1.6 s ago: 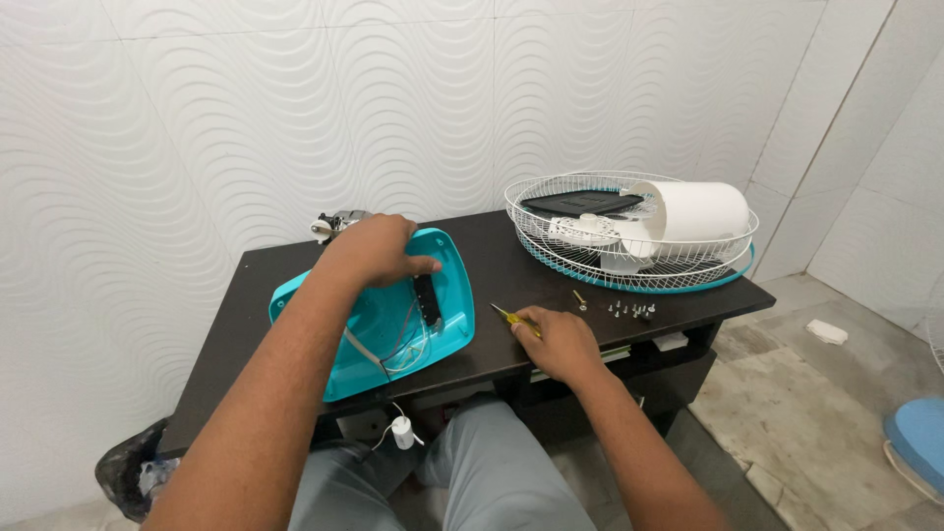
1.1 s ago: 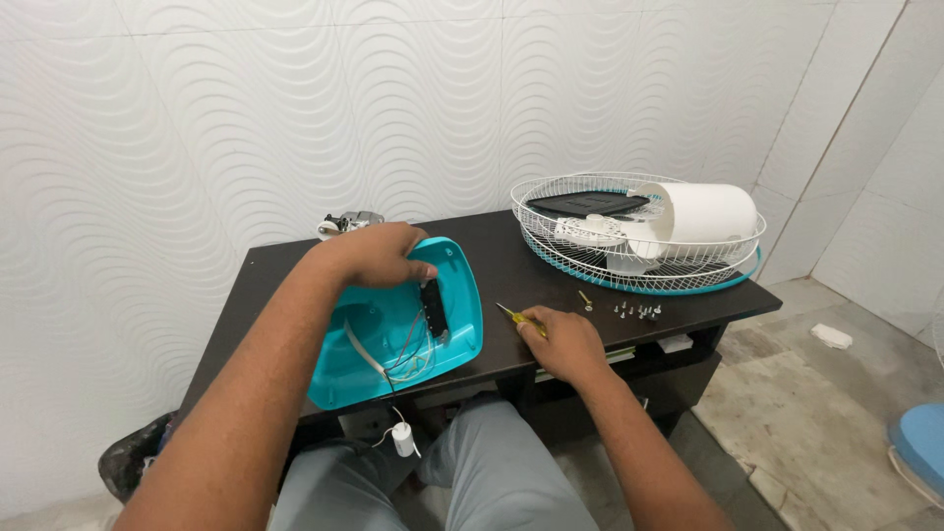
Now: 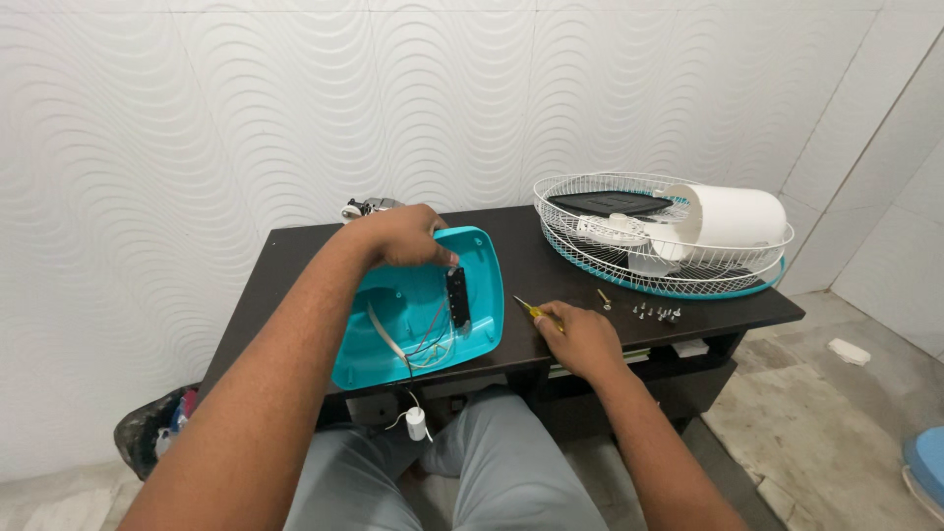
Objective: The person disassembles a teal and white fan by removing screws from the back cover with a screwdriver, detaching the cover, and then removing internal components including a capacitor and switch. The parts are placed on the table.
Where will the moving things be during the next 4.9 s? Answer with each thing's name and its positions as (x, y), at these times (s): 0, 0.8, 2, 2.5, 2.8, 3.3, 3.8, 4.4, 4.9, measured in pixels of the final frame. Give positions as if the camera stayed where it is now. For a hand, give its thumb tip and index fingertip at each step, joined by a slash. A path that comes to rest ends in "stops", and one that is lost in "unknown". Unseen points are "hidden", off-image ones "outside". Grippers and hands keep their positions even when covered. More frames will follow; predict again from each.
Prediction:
yellow screwdriver: (537, 314) (538, 316) (538, 311) (545, 304) (542, 300) (491, 313) (489, 311) (482, 305) (470, 300)
left hand: (454, 268)/(448, 250) (474, 262)/(450, 245) (488, 229)/(455, 243) stops
right hand: (540, 320)/(542, 312) (540, 321)/(542, 313) (539, 318)/(540, 308) (551, 307)/(548, 299) (547, 315)/(547, 293) (486, 323)/(487, 294) (485, 318)/(487, 294) (496, 309)/(479, 308) (461, 312)/(469, 292)

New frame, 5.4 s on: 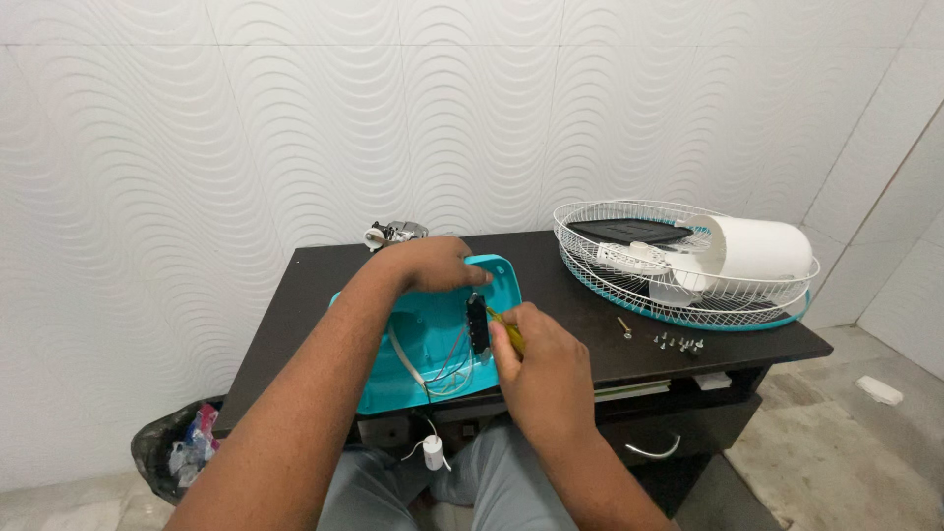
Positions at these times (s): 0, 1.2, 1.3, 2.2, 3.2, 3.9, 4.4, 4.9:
yellow screwdriver: (507, 327) (504, 333) (508, 326) (519, 318) (518, 319) (525, 315) stops
left hand: (488, 283)/(466, 282) (471, 283)/(479, 248) (476, 276)/(489, 236) (473, 291)/(487, 280) stops
right hand: (494, 323)/(506, 322) (493, 331)/(490, 310) (488, 320)/(489, 303) (505, 316)/(518, 312) (505, 311)/(513, 307) (513, 317)/(513, 299) (506, 315)/(511, 298) (507, 310)/(513, 300)

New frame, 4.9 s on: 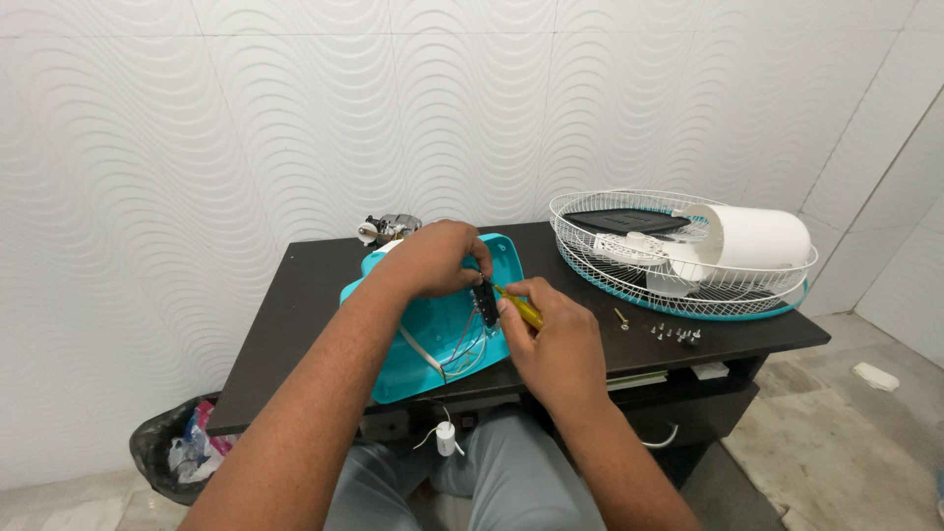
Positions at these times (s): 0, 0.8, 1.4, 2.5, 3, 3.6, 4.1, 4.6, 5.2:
yellow screwdriver: (519, 305) (547, 338) (536, 340) (535, 336) (537, 324) stops
small silver screw: hidden hidden hidden hidden hidden (574, 376) (630, 369) (689, 348) hidden
left hand: (475, 286)/(483, 276) (480, 286)/(480, 278) (483, 270)/(477, 268) (477, 276)/(469, 270) (544, 329)/(528, 323) (566, 365)/(578, 391) (596, 369)/(596, 393) (565, 390)/(560, 381) (573, 403)/(571, 397)
right hand: (503, 302)/(510, 292) (534, 344)/(536, 324) (519, 347)/(529, 318) (519, 346)/(529, 321) (529, 347)/(541, 311) (582, 391)/(576, 370) (632, 368)/(635, 367) (677, 349)/(680, 350) (659, 353)/(666, 353)

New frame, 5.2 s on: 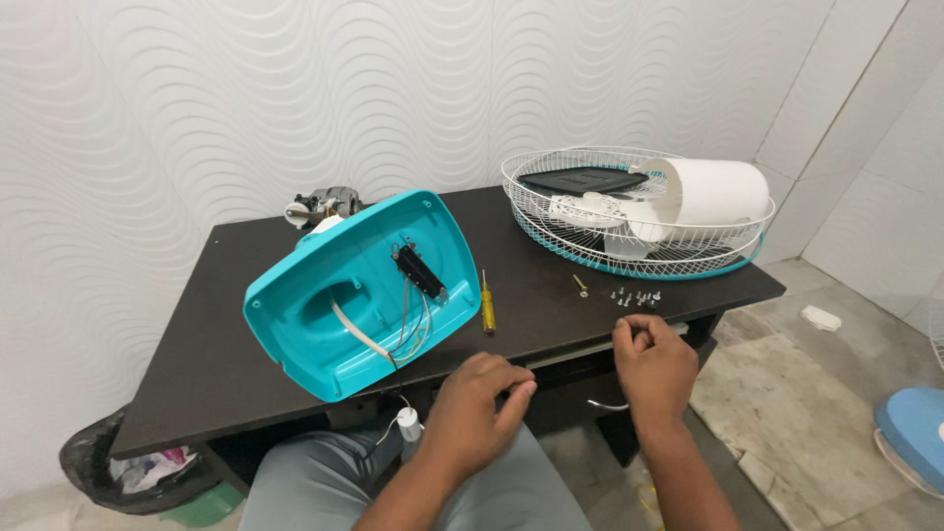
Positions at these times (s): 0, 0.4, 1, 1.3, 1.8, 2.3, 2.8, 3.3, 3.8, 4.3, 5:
teal fan base with motor: (363, 294) (363, 294) (363, 294) (363, 294) (363, 294) (363, 294) (363, 294) (381, 304) stops
left hand: (530, 388)/(529, 381) (488, 353)/(485, 351) (459, 389)/(462, 383) (411, 498)/(409, 490) outside outside (296, 370)/(216, 322) (330, 347)/(314, 297) stops
right hand: (620, 326)/(628, 325) (533, 328)/(538, 324) (496, 327)/(507, 319) (498, 327)/(506, 322) (479, 338)/(494, 330) (480, 354)/(492, 326) (463, 295)/(478, 286) (419, 315)/(442, 274) (426, 302)/(442, 271) (483, 275)/(483, 271) (457, 292)/(459, 283)

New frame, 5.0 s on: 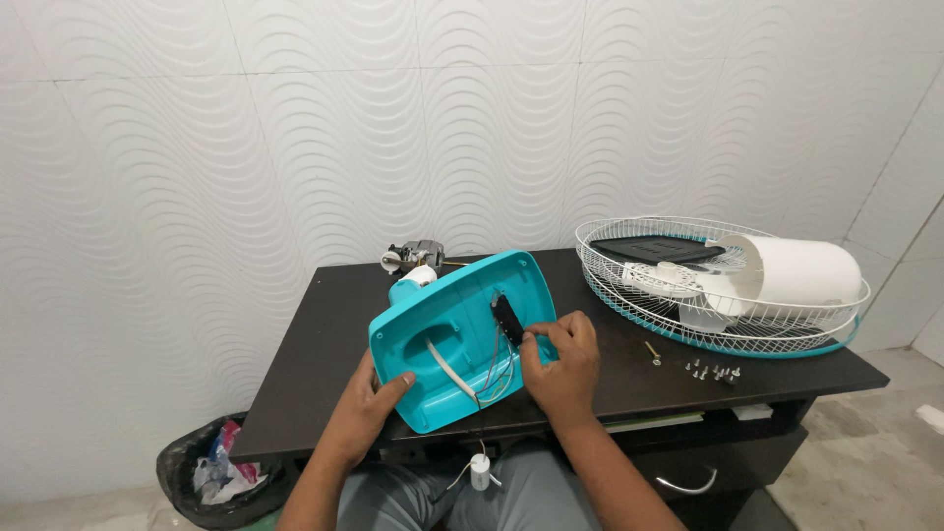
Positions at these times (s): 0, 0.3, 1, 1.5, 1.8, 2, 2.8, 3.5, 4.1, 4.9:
teal fan base with motor: (463, 339) (461, 338) (462, 341) (477, 339) (484, 340) (483, 338) (483, 340) (481, 340) (483, 339) (468, 342)
black switch block: (509, 320) (506, 318) (512, 322) (524, 317) (534, 312) (536, 310) (534, 311) (531, 314) (533, 319) (511, 328)
left hand: (411, 374)/(397, 337) (408, 375)/(397, 340) (410, 376)/(397, 341) (438, 417)/(424, 360) (450, 430)/(432, 358) (448, 430)/(426, 349) (441, 430)/(424, 348) (436, 429)/(426, 361) (433, 427)/(422, 356) (484, 304)/(464, 268)
right hand: (527, 338)/(530, 331) (506, 346)/(518, 319) (505, 340)/(525, 323) (515, 335)/(539, 314) (526, 328)/(546, 308) (530, 327)/(548, 307) (530, 328)/(544, 298) (520, 327)/(539, 305) (523, 332)/(542, 312) (504, 345)/(525, 325)

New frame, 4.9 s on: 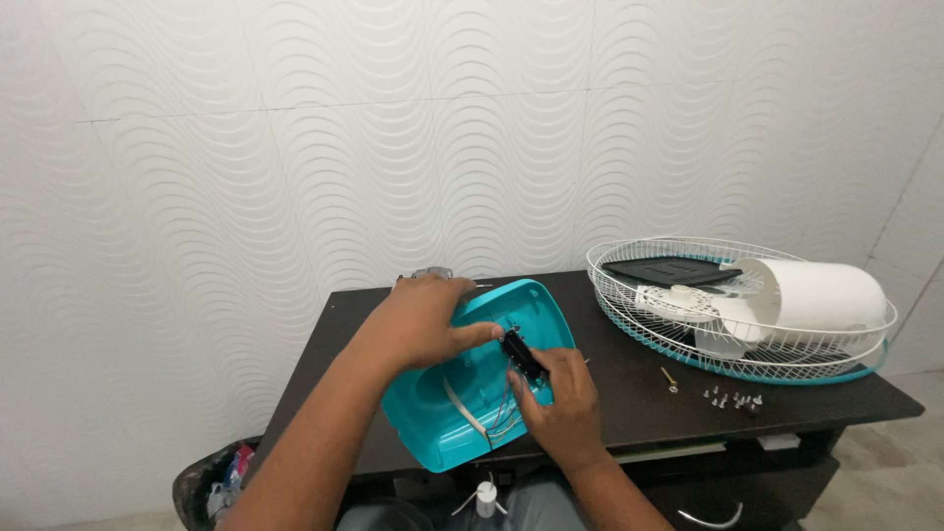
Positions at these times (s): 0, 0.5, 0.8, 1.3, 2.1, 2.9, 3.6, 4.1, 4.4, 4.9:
teal fan base with motor: (476, 372) (485, 373) (488, 370) (491, 370) (490, 368) stops
black switch block: (521, 355) (532, 355) (531, 351) (536, 345) (535, 345) (538, 355) (501, 453) (558, 455) (528, 487) (495, 513)
left hand: (493, 331)/(473, 294) (533, 308)/(515, 307) (534, 305)/(515, 302) (541, 303)/(511, 309) (536, 304)/(515, 305) (541, 305)/(515, 304) (538, 306)/(514, 305) (529, 298)/(511, 298) stops
right hand: (514, 373)/(535, 352) (520, 366)/(540, 349) (520, 364)/(542, 351) (524, 347)/(545, 340) (521, 354)/(543, 335) (522, 364)/(544, 341) (480, 461)/(504, 422) (533, 456)/(547, 425) (497, 501)/(505, 478) (473, 512)/(465, 491)

